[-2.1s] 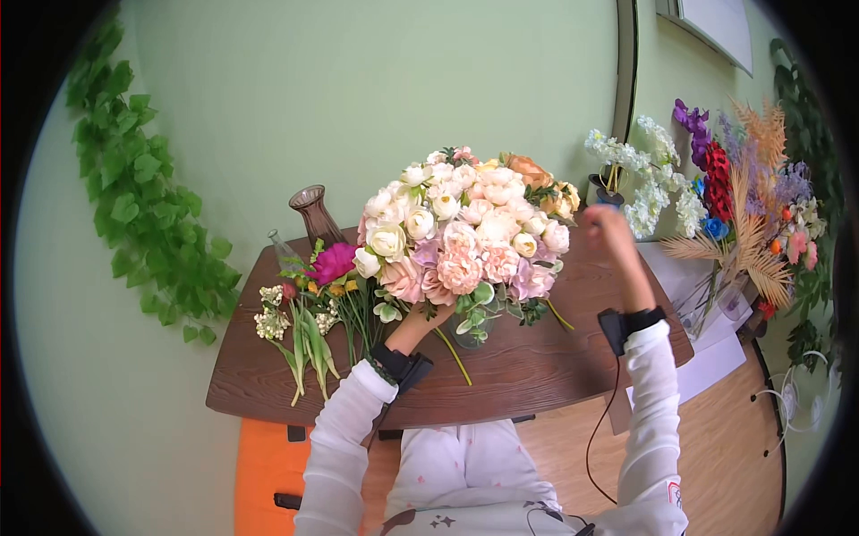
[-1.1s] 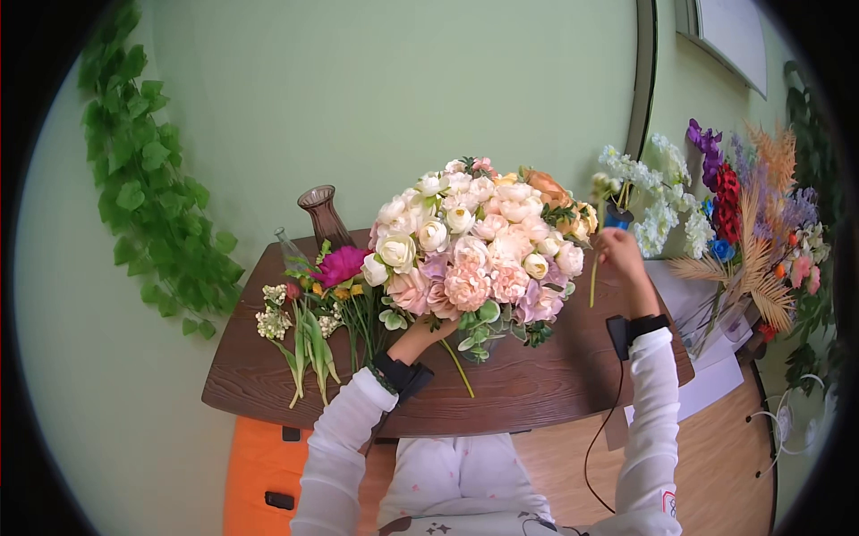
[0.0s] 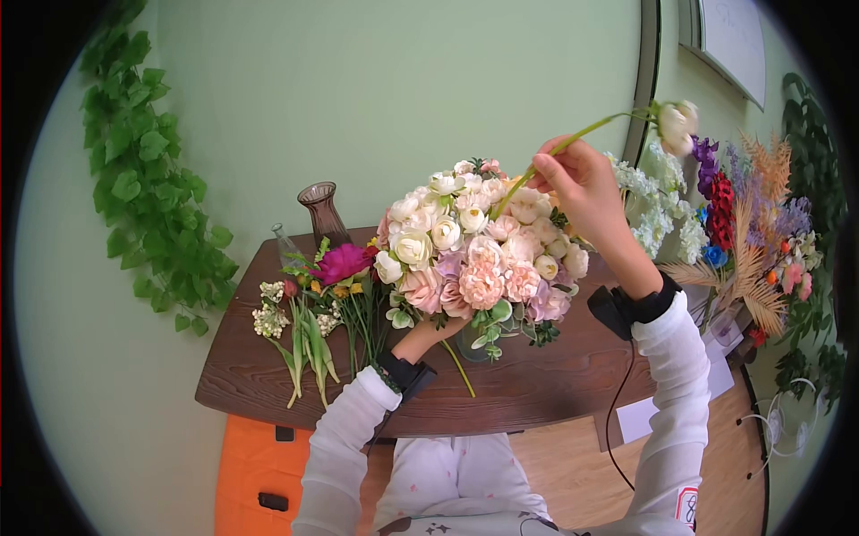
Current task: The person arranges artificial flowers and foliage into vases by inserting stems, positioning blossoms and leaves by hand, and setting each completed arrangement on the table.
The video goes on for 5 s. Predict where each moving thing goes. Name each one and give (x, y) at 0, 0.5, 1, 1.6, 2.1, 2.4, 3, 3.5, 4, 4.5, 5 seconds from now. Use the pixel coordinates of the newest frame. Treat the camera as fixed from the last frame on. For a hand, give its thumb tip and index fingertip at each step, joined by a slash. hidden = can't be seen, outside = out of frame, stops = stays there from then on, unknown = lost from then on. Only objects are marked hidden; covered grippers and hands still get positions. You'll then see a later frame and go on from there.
cream and blush three-bloom flower stem: (607, 121) (538, 114) (519, 134) (496, 181) (481, 190) (493, 199) (504, 198) (500, 209) stops
right hand: (537, 159)/(535, 160) (505, 188)/(509, 185) (491, 189)/(508, 198) (503, 215)/(522, 216) (501, 205)/(503, 199) (510, 213)/(516, 211) (514, 210)/(499, 191) (511, 222)/(506, 207) (502, 220)/(505, 201) (517, 213)/(509, 206) (500, 196)/(501, 191)

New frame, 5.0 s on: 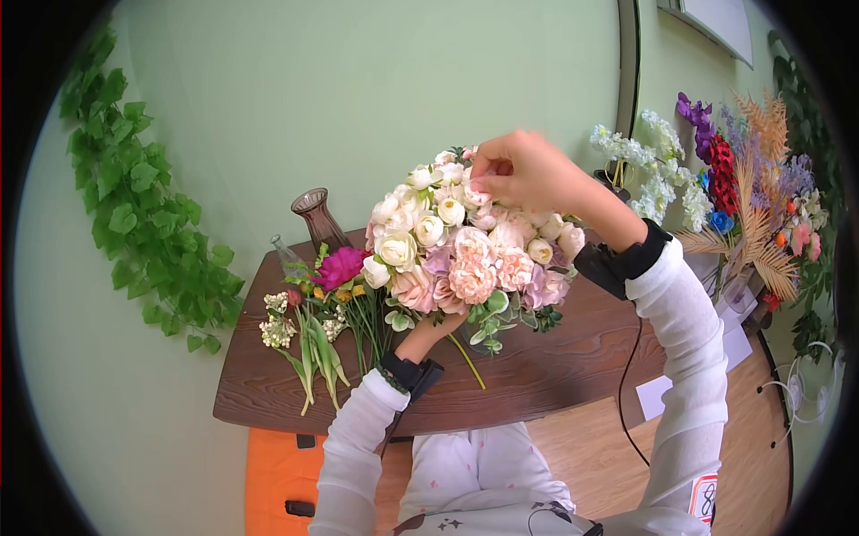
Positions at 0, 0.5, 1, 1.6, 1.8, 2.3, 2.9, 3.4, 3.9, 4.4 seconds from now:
left hand: (465, 322)/(465, 310) (481, 302)/(479, 291) (483, 299)/(479, 286) (437, 362)/(438, 329) (451, 375)/(458, 340) (454, 230)/(451, 218) (448, 207)/(441, 198) (465, 220)/(463, 211) (464, 220)/(469, 205) (463, 224)/(461, 214)
right hand: (481, 184)/(482, 178) (483, 208)/(478, 198) (522, 182)/(498, 175) (506, 194)/(494, 178) (496, 201)/(480, 181) (498, 194)/(496, 190) (504, 199)/(509, 183) (498, 196)/(505, 192) (502, 206)/(504, 204) (509, 214)/(488, 209)

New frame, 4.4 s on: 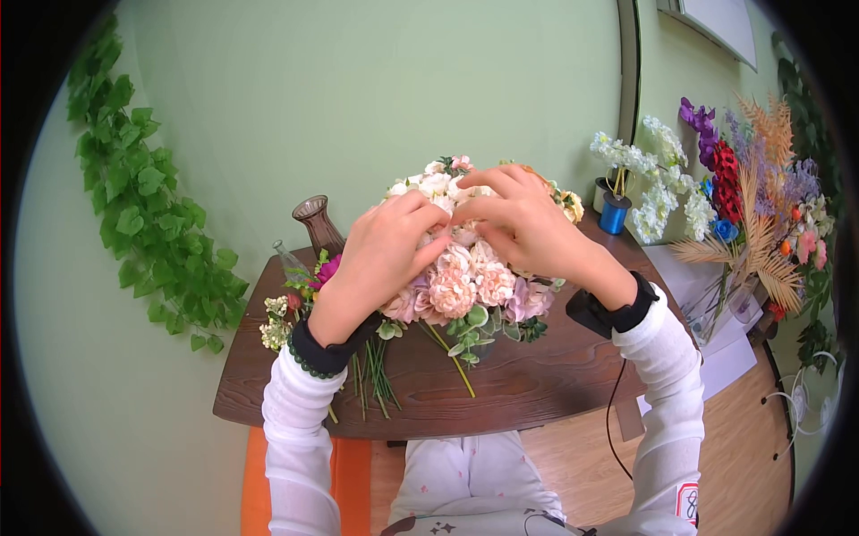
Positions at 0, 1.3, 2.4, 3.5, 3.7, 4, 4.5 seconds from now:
left hand: (443, 235)/(440, 224) (431, 233)/(436, 220) (427, 219)/(425, 210) (427, 229)/(438, 197) (427, 231)/(436, 200) (428, 234)/(434, 202) (439, 237)/(447, 205)
right hand: (488, 225)/(466, 220) (476, 238)/(470, 215) (474, 256)/(467, 244) (484, 210)/(482, 208) (483, 197)/(473, 191) (477, 188)/(466, 183) (484, 189)/(487, 190)

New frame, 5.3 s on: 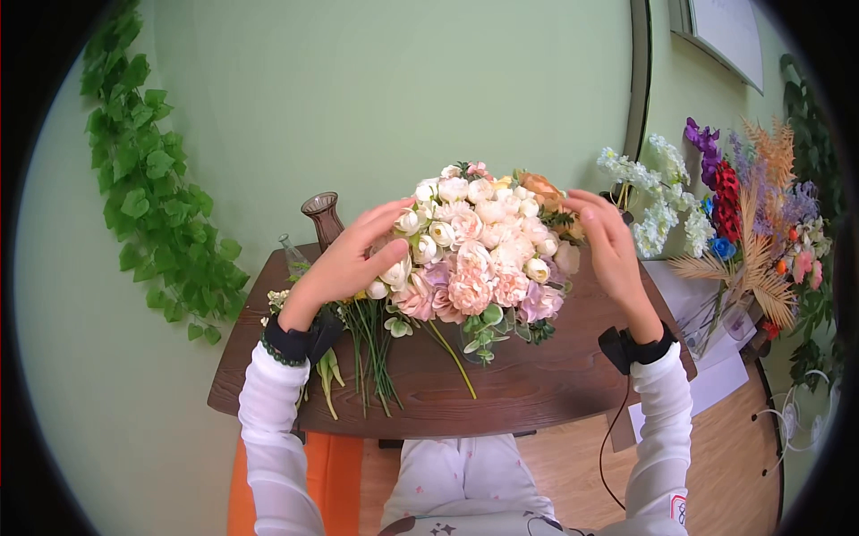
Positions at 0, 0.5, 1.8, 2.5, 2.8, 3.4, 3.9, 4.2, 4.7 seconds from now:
left hand: (402, 236)/(414, 210) (483, 244)/(497, 224) (496, 236)/(486, 232) (504, 256)/(509, 231) (497, 256)/(507, 242) (490, 267)/(502, 240) (487, 271)/(501, 237) stops
right hand: (586, 211)/(567, 204) (547, 247)/(531, 234) (532, 238)/(540, 236) (555, 231)/(548, 226) (534, 221)/(530, 218) (522, 221)/(523, 220) (524, 223)/(527, 223) stops

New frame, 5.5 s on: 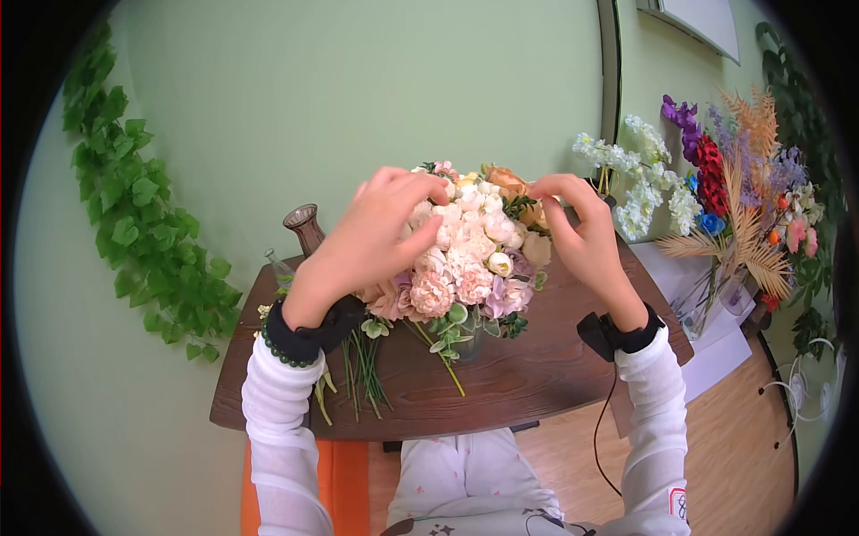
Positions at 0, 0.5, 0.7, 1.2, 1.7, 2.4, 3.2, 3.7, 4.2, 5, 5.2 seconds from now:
left hand: (433, 223)/(439, 202) (327, 228)/(329, 217) (328, 256)/(333, 250) (442, 314)/(436, 294) (434, 288)/(427, 273) (430, 294)/(424, 281) (438, 305)/(436, 291) (429, 320)/(423, 300) (402, 327)/(397, 286) (417, 340)/(421, 329) (406, 336)/(403, 321)
right hand: (553, 198)/(541, 192) (588, 237)/(580, 231) (577, 264)/(570, 252) (495, 301)/(496, 275) (464, 298)/(468, 273) (444, 306)/(457, 280) (437, 303)/(452, 287) (441, 303)/(456, 281) (448, 305)/(458, 283) (453, 304)/(461, 285) (467, 323)/(474, 305)

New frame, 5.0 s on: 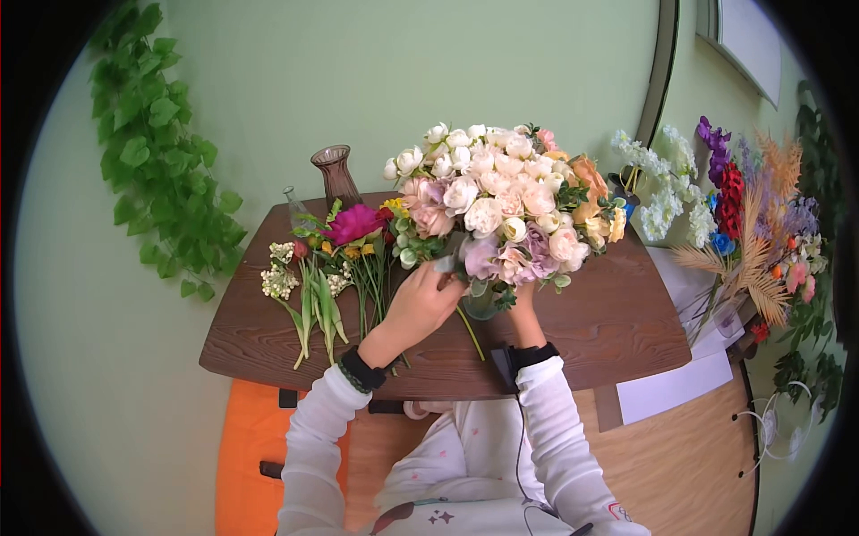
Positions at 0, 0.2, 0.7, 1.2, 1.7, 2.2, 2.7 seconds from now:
pink and cream flower bouquet: (503, 208) (506, 210) (510, 225) (500, 223) (494, 222) (486, 223) (479, 225)
left hand: (454, 296)/(463, 285) (448, 290)/(451, 273) (438, 283)/(440, 221) (415, 253)/(419, 218) (406, 257)/(398, 238) (429, 291)/(427, 286) (448, 298)/(449, 286)
right hand: (483, 267)/(494, 250) (492, 288)/(502, 272) (500, 310)/(507, 296) (486, 279)/(491, 267) (478, 273)/(482, 263) (490, 271)/(493, 263) (514, 293)/(509, 290)

